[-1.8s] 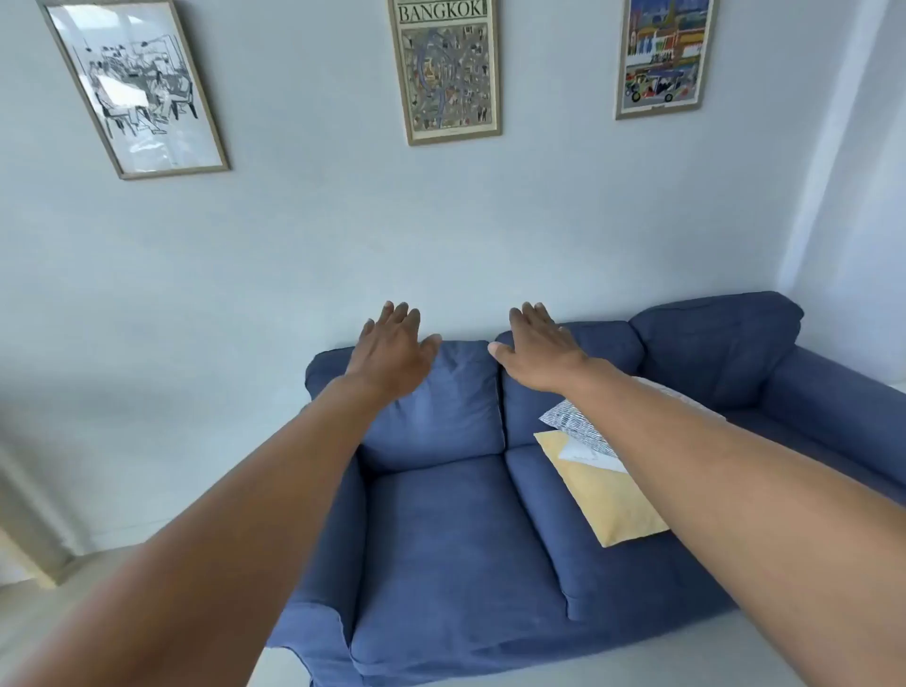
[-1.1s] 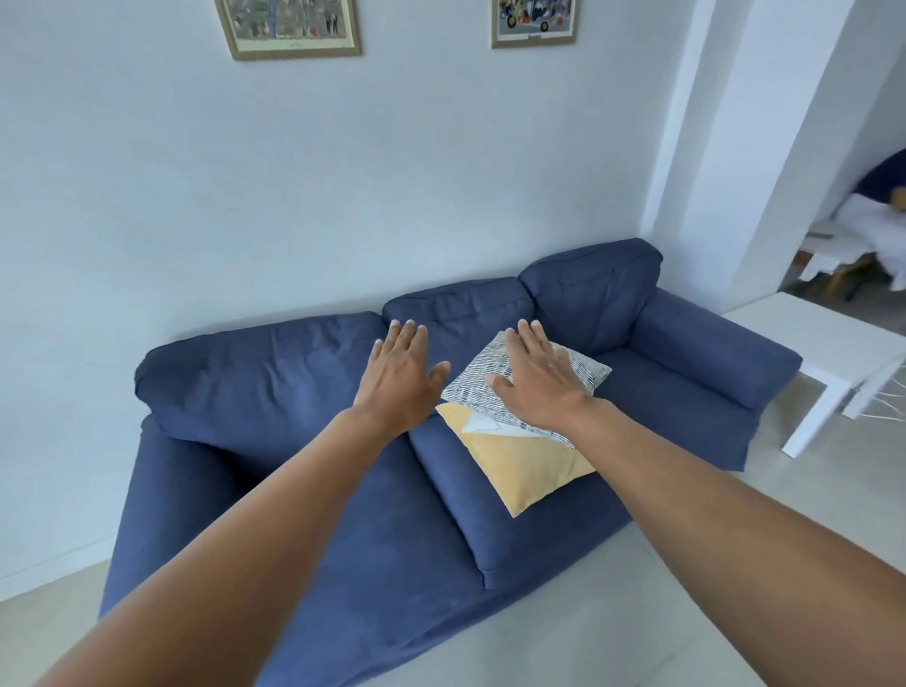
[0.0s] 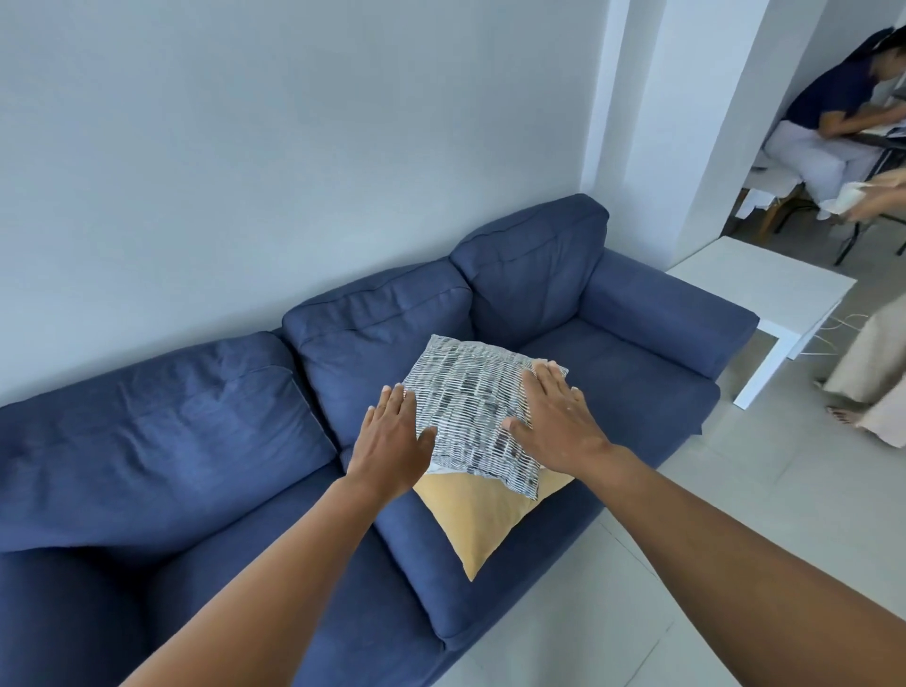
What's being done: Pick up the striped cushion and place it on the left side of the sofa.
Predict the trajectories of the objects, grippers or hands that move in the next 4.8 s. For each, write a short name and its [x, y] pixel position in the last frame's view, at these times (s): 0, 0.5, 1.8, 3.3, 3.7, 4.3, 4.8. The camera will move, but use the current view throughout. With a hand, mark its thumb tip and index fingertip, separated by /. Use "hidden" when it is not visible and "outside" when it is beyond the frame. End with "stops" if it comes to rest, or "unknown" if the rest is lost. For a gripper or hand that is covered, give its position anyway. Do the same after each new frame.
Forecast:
black-and-white striped cushion: [474, 408] [474, 408] [476, 409] hidden [196, 485] [173, 486] [188, 489]
left hand: [430, 424]/[406, 388] [450, 401]/[427, 377] [455, 427]/[440, 445] unknown
right hand: [507, 417]/[527, 371] [510, 390]/[522, 353] [491, 357]/[508, 348] unknown

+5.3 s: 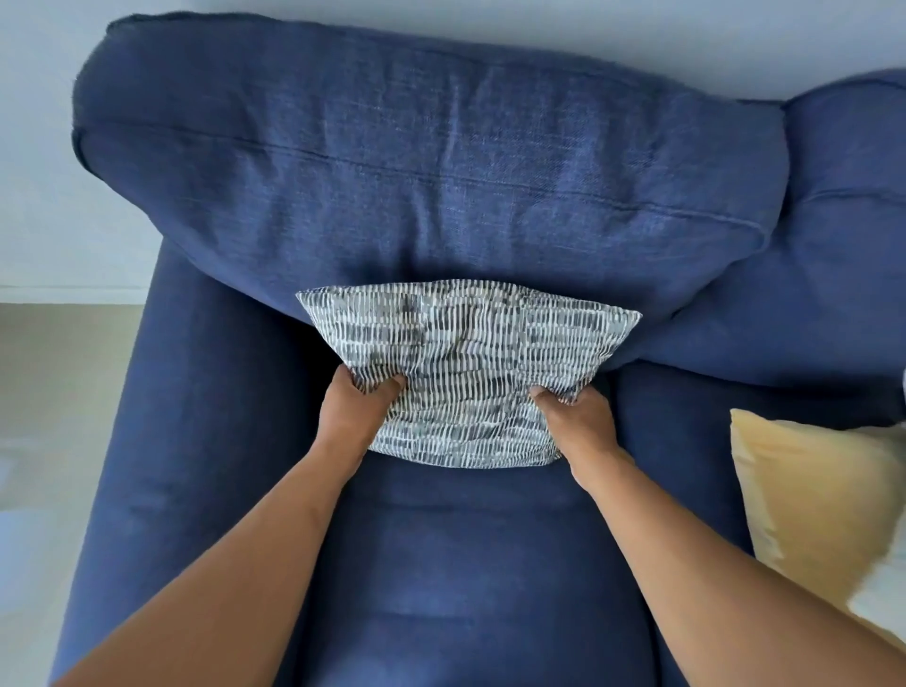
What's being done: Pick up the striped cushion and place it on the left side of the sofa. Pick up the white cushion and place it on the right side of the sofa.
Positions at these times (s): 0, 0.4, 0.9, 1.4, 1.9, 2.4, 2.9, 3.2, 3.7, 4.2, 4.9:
black-and-white striped cushion: [467, 371] [444, 367] stops
white cushion: [889, 584] [889, 584] [889, 584] [889, 584] [889, 584] [889, 584] outside outside outside outside outside
left hand: [403, 379]/[374, 369] [419, 451]/[384, 410] [631, 602]/[574, 495] outside outside outside outside outside outside outside outside
right hand: [534, 386]/[543, 389] [565, 429]/[583, 408] [823, 631]/[878, 553] outside outside outside outside outside outside unknown

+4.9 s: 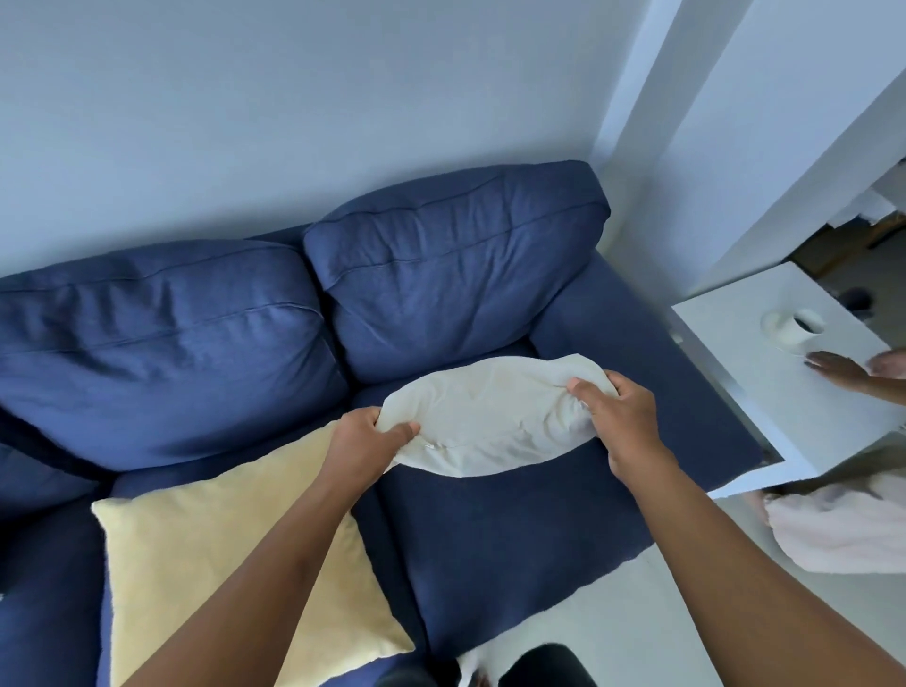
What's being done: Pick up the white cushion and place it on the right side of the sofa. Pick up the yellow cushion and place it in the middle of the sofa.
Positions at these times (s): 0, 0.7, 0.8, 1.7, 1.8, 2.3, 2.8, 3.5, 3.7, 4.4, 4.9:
white cushion: [493, 415] [479, 372] [476, 369] [458, 339] stops
yellow cushion: [234, 564] [234, 564] [234, 564] [234, 564] [234, 564] [234, 564] [234, 564] [234, 564] [234, 564] [240, 570] [208, 576]
left hand: [414, 425]/[399, 442] [432, 348]/[420, 367] [434, 341]/[425, 358] [425, 324]/[416, 332] [432, 333]/[419, 336] [403, 424]/[368, 414] [269, 632]/[212, 624] outside outside outside outside
right hand: [573, 381]/[574, 385] [529, 309]/[535, 319] [525, 306]/[532, 315] [509, 305]/[517, 315] [508, 308]/[514, 317] [477, 365]/[480, 343] [363, 516]/[369, 459] outside/[259, 603] [225, 673]/[253, 591] [307, 652]/[346, 597] [262, 578]/[295, 576]

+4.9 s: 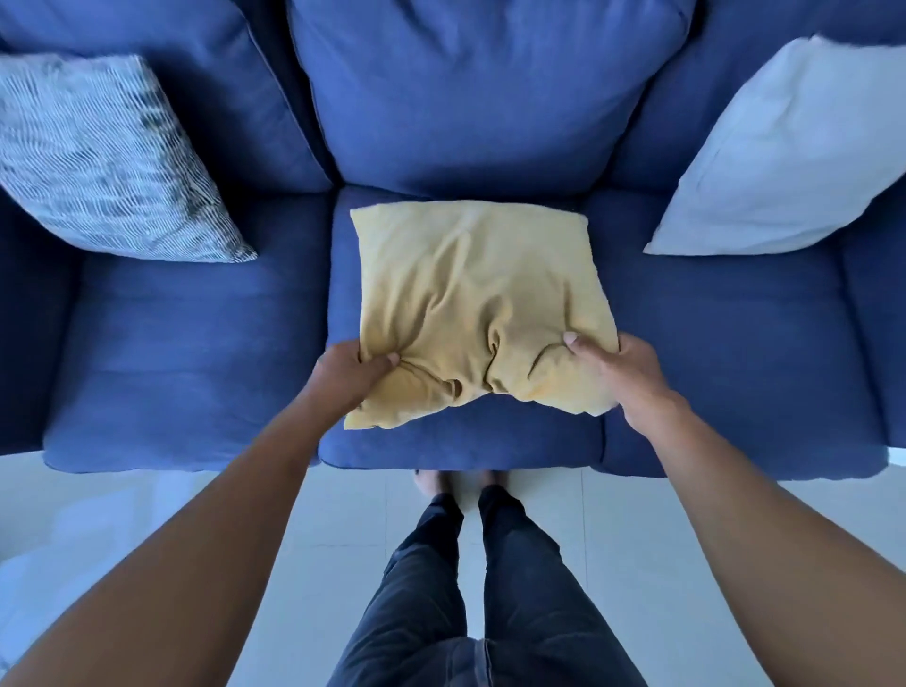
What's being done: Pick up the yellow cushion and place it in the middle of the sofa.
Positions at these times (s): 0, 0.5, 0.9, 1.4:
yellow cushion: [478, 305] [484, 246] [485, 215] [477, 164]
left hand: [393, 350]/[382, 361] [342, 224]/[334, 221] [385, 162]/[369, 173] [350, 69]/[337, 81]
right hand: [572, 327]/[583, 341] [635, 213]/[642, 221] [591, 172]/[606, 179] [608, 84]/[614, 105]

